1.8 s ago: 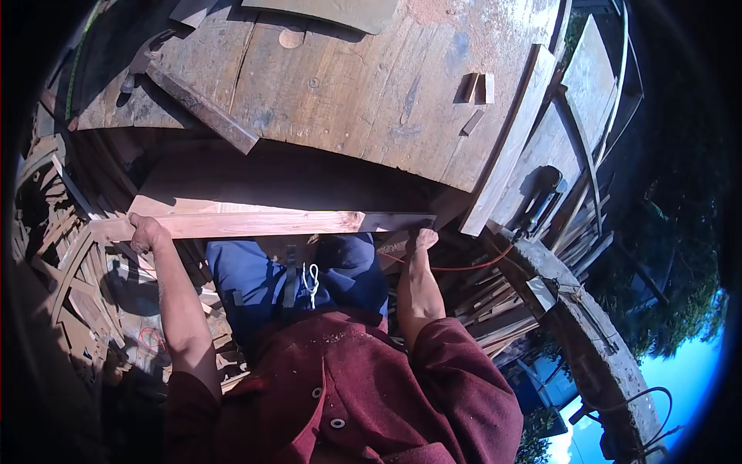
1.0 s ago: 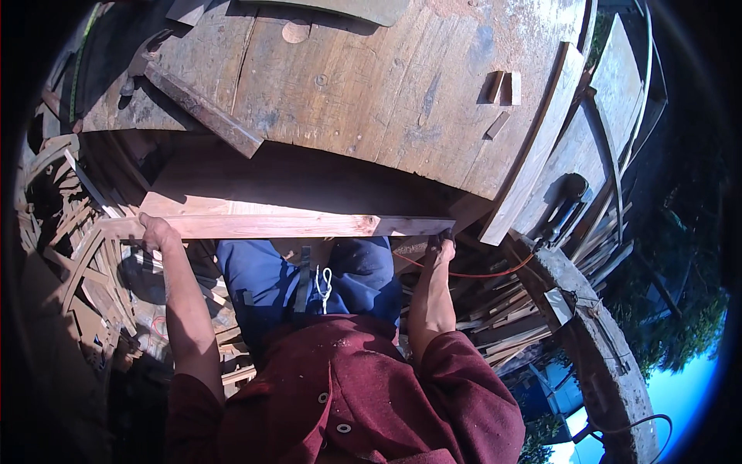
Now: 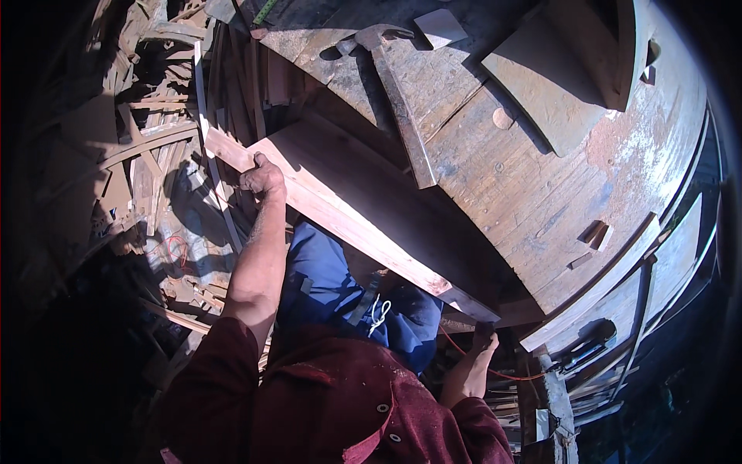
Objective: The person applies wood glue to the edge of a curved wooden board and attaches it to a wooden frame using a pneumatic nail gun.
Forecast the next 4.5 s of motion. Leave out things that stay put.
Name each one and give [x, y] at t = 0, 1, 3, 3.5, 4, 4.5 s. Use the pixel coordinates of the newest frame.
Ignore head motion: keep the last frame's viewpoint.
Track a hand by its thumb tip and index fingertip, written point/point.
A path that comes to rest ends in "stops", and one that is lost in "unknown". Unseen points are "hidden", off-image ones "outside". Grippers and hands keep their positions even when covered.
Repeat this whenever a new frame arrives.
long pinkish wooden plank: [339, 220] [336, 215] [325, 210] [281, 190] [274, 182] [279, 168]
left hand: [254, 153]/[245, 182] [266, 156]/[251, 177] [282, 165]/[272, 178] [290, 172]/[263, 190] [287, 163]/[261, 186] [293, 155]/[265, 176]

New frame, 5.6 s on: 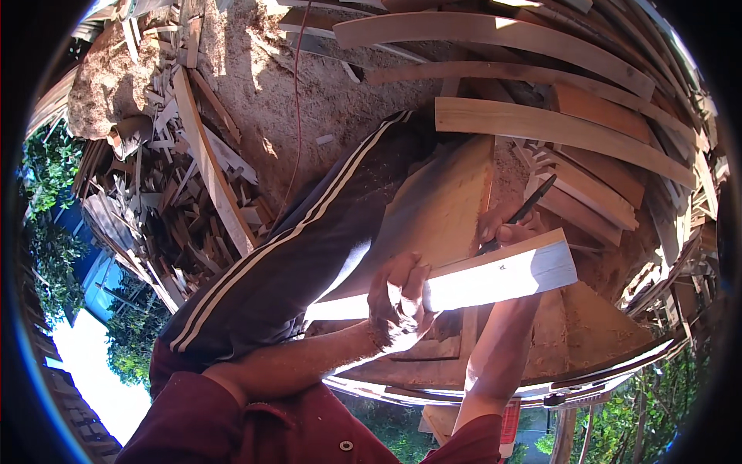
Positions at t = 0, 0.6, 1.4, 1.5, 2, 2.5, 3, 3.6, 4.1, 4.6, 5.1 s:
long pinkish wooden plank: [446, 290] [401, 263] [376, 380] [386, 400] outside outside outside [514, 452] [505, 455] stops
dark marking pen: [522, 210] [457, 339] hidden hidden hidden hidden hidden hidden hidden hidden hidden
left hand: [428, 282]/[427, 266] [413, 262]/[402, 224] [453, 414]/[480, 371] [443, 428]/[469, 391] outside outside outside outside outside outside outside
right hand: [516, 228]/[499, 223] [453, 321]/[450, 297] unknown

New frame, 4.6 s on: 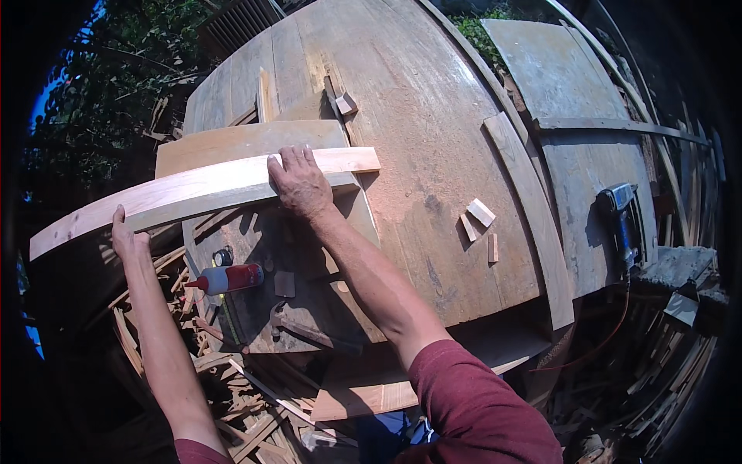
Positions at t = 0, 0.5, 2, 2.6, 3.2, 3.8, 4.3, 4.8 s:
long pinkish wooden plank: [197, 183] [199, 173] [195, 122] [196, 108] [181, 159] [194, 171] [204, 168] [203, 171]
wooden saw sled with fence: [267, 197] [266, 184] [255, 130] [256, 115] [251, 168] [260, 181] [265, 178] [266, 179]
left hand: [122, 204]/[126, 202] [117, 193]/[125, 198] [129, 141]/[131, 149] [137, 123]/[138, 132] [128, 176]/[132, 179] [126, 196]/[129, 195] stops
right hand: [279, 177]/[277, 158] [276, 168]/[271, 147] [272, 119]/[265, 104] [273, 108]/[268, 92] [274, 149]/[270, 133] [275, 162]/[277, 144] stops

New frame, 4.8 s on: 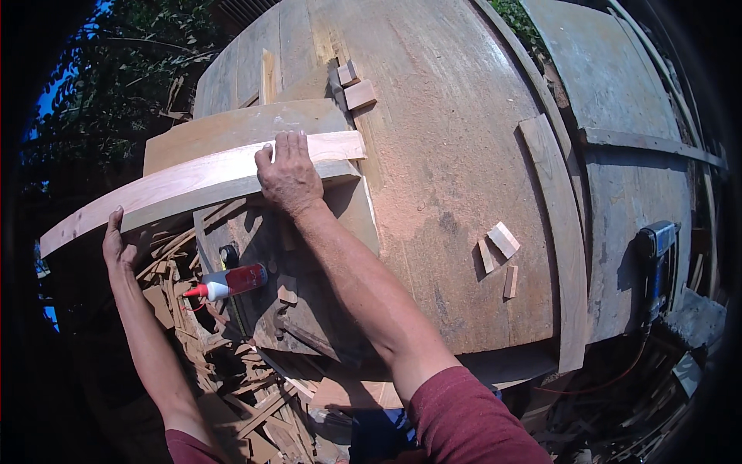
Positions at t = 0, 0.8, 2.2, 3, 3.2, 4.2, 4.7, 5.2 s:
long pinkish wooden plank: [195, 175] [187, 150] [186, 122] [187, 112] [186, 112] [183, 167] stops
wooden saw sled with fence: [255, 189] [256, 159] [256, 127] [255, 116] [254, 115] [255, 177] stops
left hand: [120, 207]/[126, 205] [125, 180]/[129, 179] [129, 149]/[136, 149] [130, 140]/[136, 138] [131, 138]/[136, 137] [125, 196]/[130, 193] stops
right hand: [270, 166]/[274, 149] [271, 137]/[274, 120] [270, 107]/[275, 96] [268, 98]/[273, 90] [267, 98]/[272, 90] [271, 155]/[274, 136] stops

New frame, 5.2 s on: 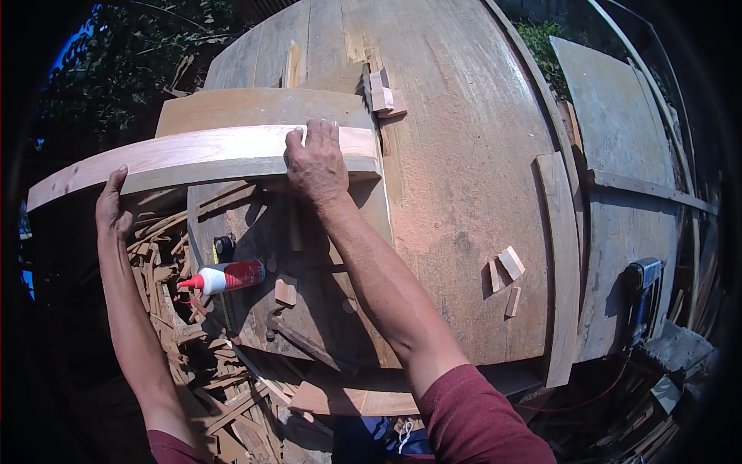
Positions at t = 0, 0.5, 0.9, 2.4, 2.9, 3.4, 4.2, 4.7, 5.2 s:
long pinkish wooden plank: [197, 147] [190, 135] [190, 123] [198, 97] [201, 91] [202, 84] [194, 90] [185, 144] [172, 118]
wooden saw sled with fence: [274, 171] [273, 155] [275, 139] [277, 113] [276, 107] [276, 102] [274, 105] [270, 160] [277, 147]
left hand: [125, 170]/[131, 168] [130, 154]/[135, 153] [133, 140]/[139, 141] [140, 112]/[145, 115] [139, 108]/[145, 110] [140, 101]/[146, 102] [141, 106]/[147, 105] [131, 160]/[137, 155] [78, 145]/[90, 141]
right hand: [295, 151]/[302, 133] [298, 135]/[303, 124] [299, 124]/[306, 112] [300, 96]/[305, 89] [297, 91]/[303, 84] [294, 84]/[300, 78] [296, 92]/[303, 85] [299, 147]/[303, 132] [284, 141]/[275, 104]

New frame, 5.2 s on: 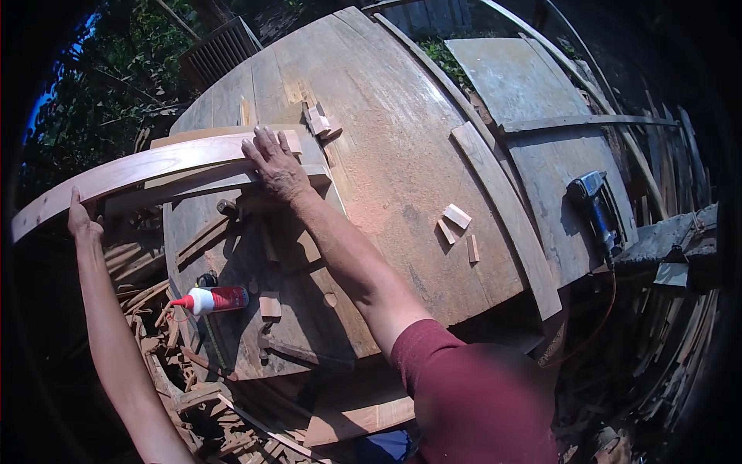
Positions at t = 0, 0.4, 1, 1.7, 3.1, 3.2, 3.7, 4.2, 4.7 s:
long pinkish wooden plank: [156, 162] [180, 256] [310, 370] [331, 340] stops
shorter grey-brown wooden plank: [510, 218] [510, 218] [494, 205] [479, 248] [320, 305] [334, 362] [194, 167] [214, 175] [214, 179]
wooden saw sled with fence: [238, 180] [238, 180] [238, 180] [238, 180] [238, 180] [238, 180] [238, 180] [238, 180] [234, 195]
right hand: [247, 173]/[239, 142] [312, 255]/[301, 214] [520, 281]/[536, 251] [502, 331]/[477, 307] [357, 327]/[311, 319] [351, 333]/[296, 325] [237, 183]/[237, 134] [234, 179]/[239, 151] [254, 198]/[240, 158]

